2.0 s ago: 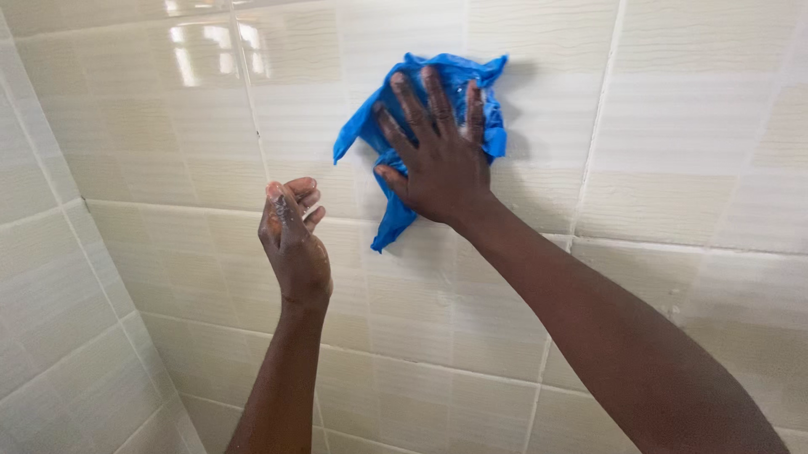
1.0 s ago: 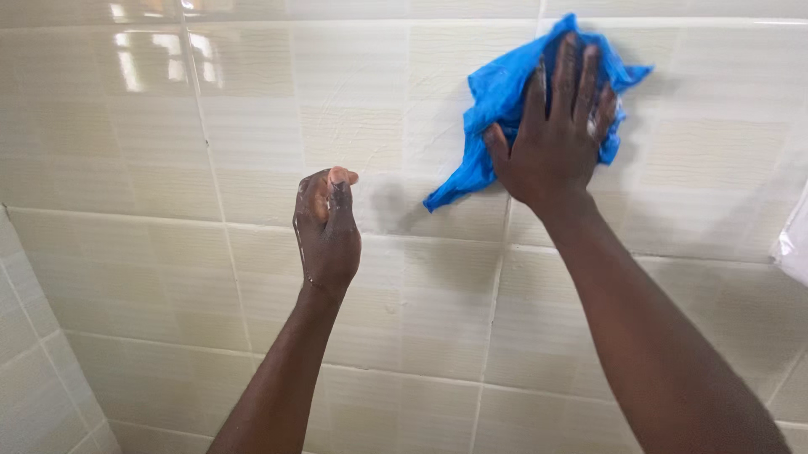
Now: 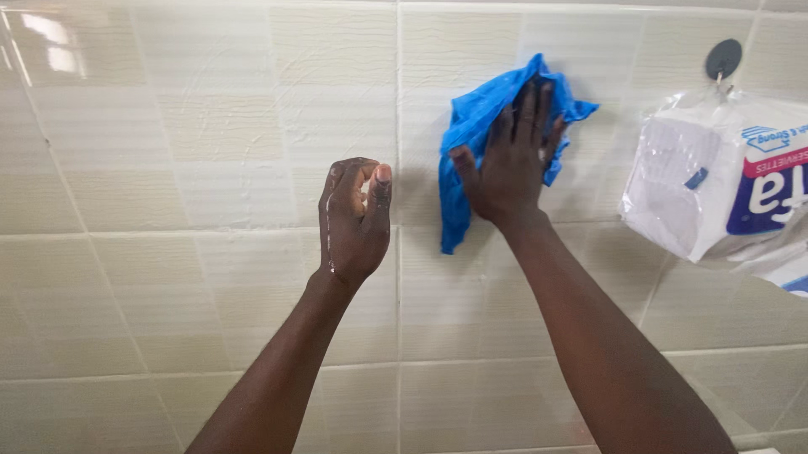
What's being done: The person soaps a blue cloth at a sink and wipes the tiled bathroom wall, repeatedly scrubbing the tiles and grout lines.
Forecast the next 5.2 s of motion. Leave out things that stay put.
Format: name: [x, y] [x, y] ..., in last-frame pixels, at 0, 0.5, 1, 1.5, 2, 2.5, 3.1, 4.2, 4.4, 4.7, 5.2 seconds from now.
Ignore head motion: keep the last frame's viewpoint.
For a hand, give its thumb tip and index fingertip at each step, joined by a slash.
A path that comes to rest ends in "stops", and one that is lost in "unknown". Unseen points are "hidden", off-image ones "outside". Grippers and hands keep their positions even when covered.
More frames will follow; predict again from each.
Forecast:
blue cloth: [499, 132] [491, 202] [520, 201] [570, 119] [594, 80] [513, 79] [461, 104] [395, 163] [394, 164] [392, 164] [391, 148]
left hand: [388, 168]/[386, 180] [469, 207]/[462, 176] [479, 216]/[475, 201] [436, 205]/[426, 192] [387, 181]/[358, 121] [380, 209]/[356, 136] [376, 216]/[360, 162] [389, 181]/[370, 131] [382, 179]/[372, 128] [373, 177]/[370, 137] [409, 178]/[395, 128]
right hand: [449, 153]/[504, 95] [489, 198]/[498, 186] [536, 168]/[538, 159] [523, 146]/[540, 106] [522, 93]/[578, 50] [474, 103]/[489, 65] [436, 128]/[444, 93] [400, 226]/[396, 176] [402, 229]/[397, 182] [402, 225]/[396, 180] [404, 219]/[404, 192]

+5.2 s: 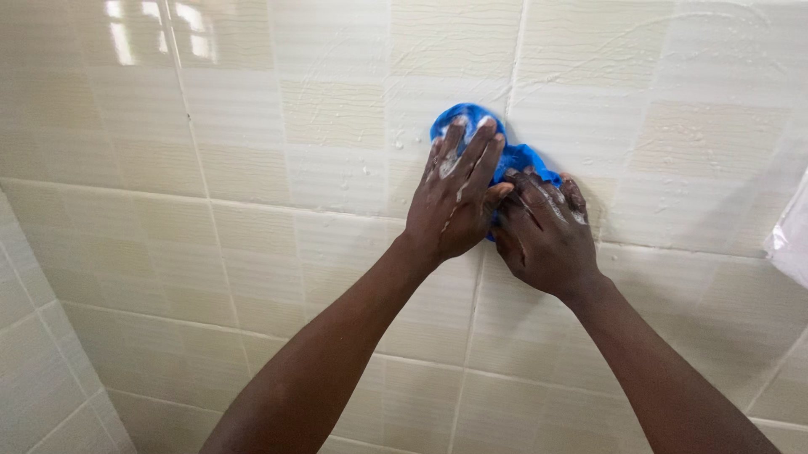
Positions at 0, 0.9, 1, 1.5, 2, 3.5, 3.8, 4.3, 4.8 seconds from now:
blue cloth: [492, 154] [463, 62] [455, 62] [411, 47] [329, 50] [260, 169] [249, 198] [302, 201] [324, 236]
left hand: [509, 187]/[500, 134] [507, 100]/[497, 30] [492, 109]/[482, 48] [456, 95]/[437, 27] [381, 78]/[333, 18] [301, 174]/[237, 151] [288, 196]/[232, 181] [336, 213]/[299, 180] [317, 227]/[319, 212]
right hand: [496, 230]/[499, 202] [492, 229]/[496, 215] [496, 219]/[503, 184] [467, 205]/[479, 170] [451, 202]/[463, 168] [384, 203]/[387, 168] [384, 213]/[388, 177] [402, 245]/[405, 226] [320, 294]/[320, 283]

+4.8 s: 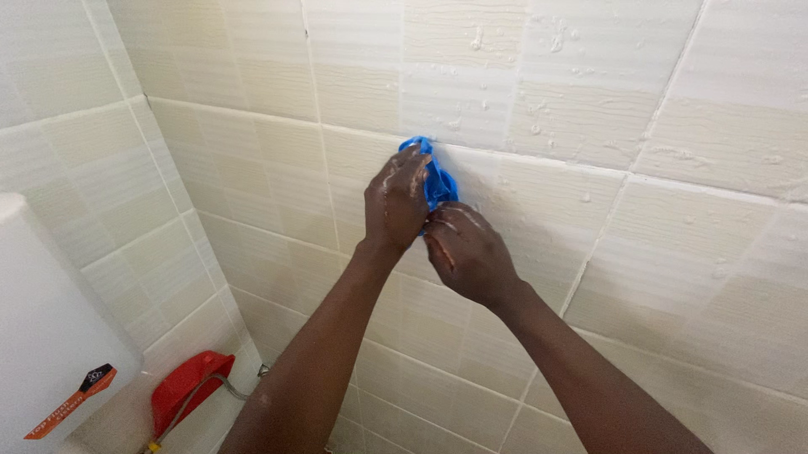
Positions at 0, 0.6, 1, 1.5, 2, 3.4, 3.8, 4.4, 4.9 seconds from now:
blue cloth: [431, 179] [461, 205] [496, 193] [562, 221] [540, 304] [515, 329] [485, 326] [460, 307] [433, 291]
left hand: [423, 170]/[426, 154] [389, 182]/[385, 182] [451, 198]/[445, 199] [490, 225]/[486, 225] [481, 266]/[475, 263] [519, 336]/[472, 305] [497, 328]/[446, 306] [447, 302]/[443, 299] [449, 308]/[433, 284]
right hand: [424, 239]/[425, 228] [436, 260]/[435, 214] [466, 254]/[469, 195] [543, 256]/[532, 228] [526, 318]/[533, 307] [520, 348]/[520, 333] [514, 342]/[516, 336] [476, 321]/[473, 322] [469, 309]/[447, 313]

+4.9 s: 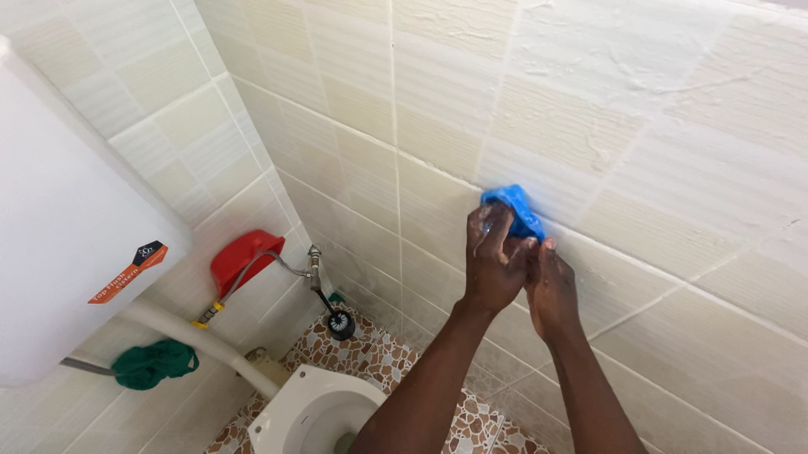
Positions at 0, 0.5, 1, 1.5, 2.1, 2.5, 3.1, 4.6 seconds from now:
blue cloth: [513, 214] [441, 185] [425, 146] [418, 117] [419, 158] [432, 187] [442, 223] [647, 305]
left hand: [530, 239]/[514, 206] [474, 198]/[463, 174] [423, 152]/[422, 120] [434, 124]/[407, 95] [414, 144]/[402, 134] [452, 191]/[424, 175] [419, 191]/[435, 196] [625, 284]/[614, 291]
right hand: [554, 241]/[519, 238] [525, 236]/[501, 246] [494, 218]/[473, 231] [483, 214]/[464, 228] [491, 220]/[473, 236] [502, 229]/[484, 242] [522, 239]/[504, 252] [693, 316]/[704, 321]

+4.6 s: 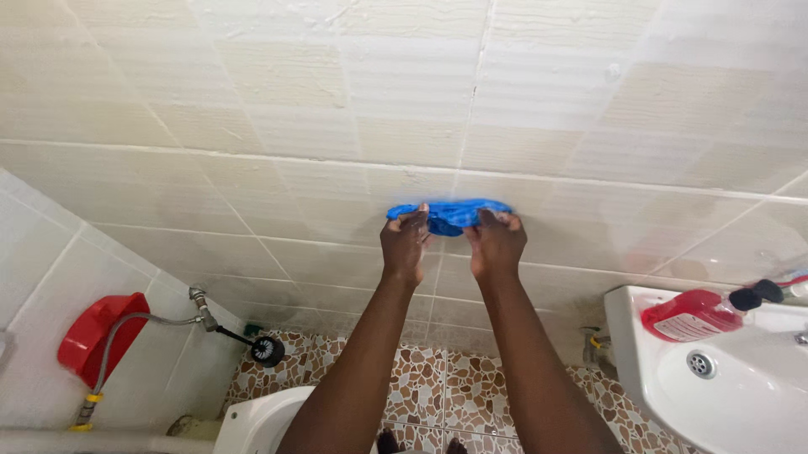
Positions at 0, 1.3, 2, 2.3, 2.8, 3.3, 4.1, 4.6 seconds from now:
blue cloth: [449, 216] [570, 195] [635, 134] [695, 151] [721, 150] [737, 101] outside [697, 51]
left hand: [426, 206]/[424, 214] [518, 198]/[510, 201] [492, 181]/[485, 181] [505, 186]/[499, 185] [556, 185]/[545, 186] [605, 115]/[612, 78] [635, 109]/[655, 58] [596, 99]/[605, 17]
right hand: [482, 210]/[492, 211] [556, 201]/[589, 182] [553, 154]/[640, 117] [624, 140]/[720, 133] [641, 146]/[749, 133] [661, 118]/[760, 77] [701, 81]/outside [604, 106]/[670, 33]

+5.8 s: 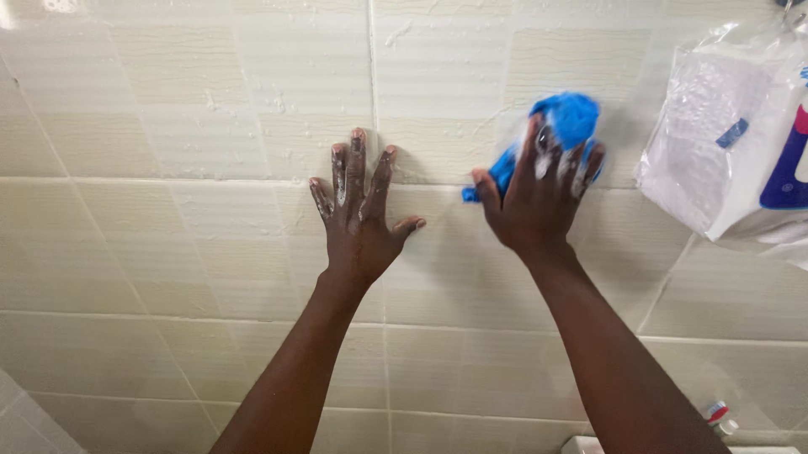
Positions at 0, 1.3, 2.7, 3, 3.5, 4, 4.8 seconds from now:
blue cloth: [545, 141] [452, 208] [428, 181] [376, 154] [384, 127] [405, 255] [428, 368]
left hand: [423, 225]/[392, 147] [367, 277]/[358, 263] [324, 230]/[314, 218] [330, 242]/[325, 228] [329, 235]/[318, 220] [343, 278]/[335, 263] [409, 338]/[443, 342]
right hand: [477, 174]/[540, 122] [409, 224]/[415, 184] [380, 199]/[405, 143] [325, 182]/[340, 109] [332, 144]/[351, 79] [382, 265]/[372, 253] [442, 329]/[424, 342]

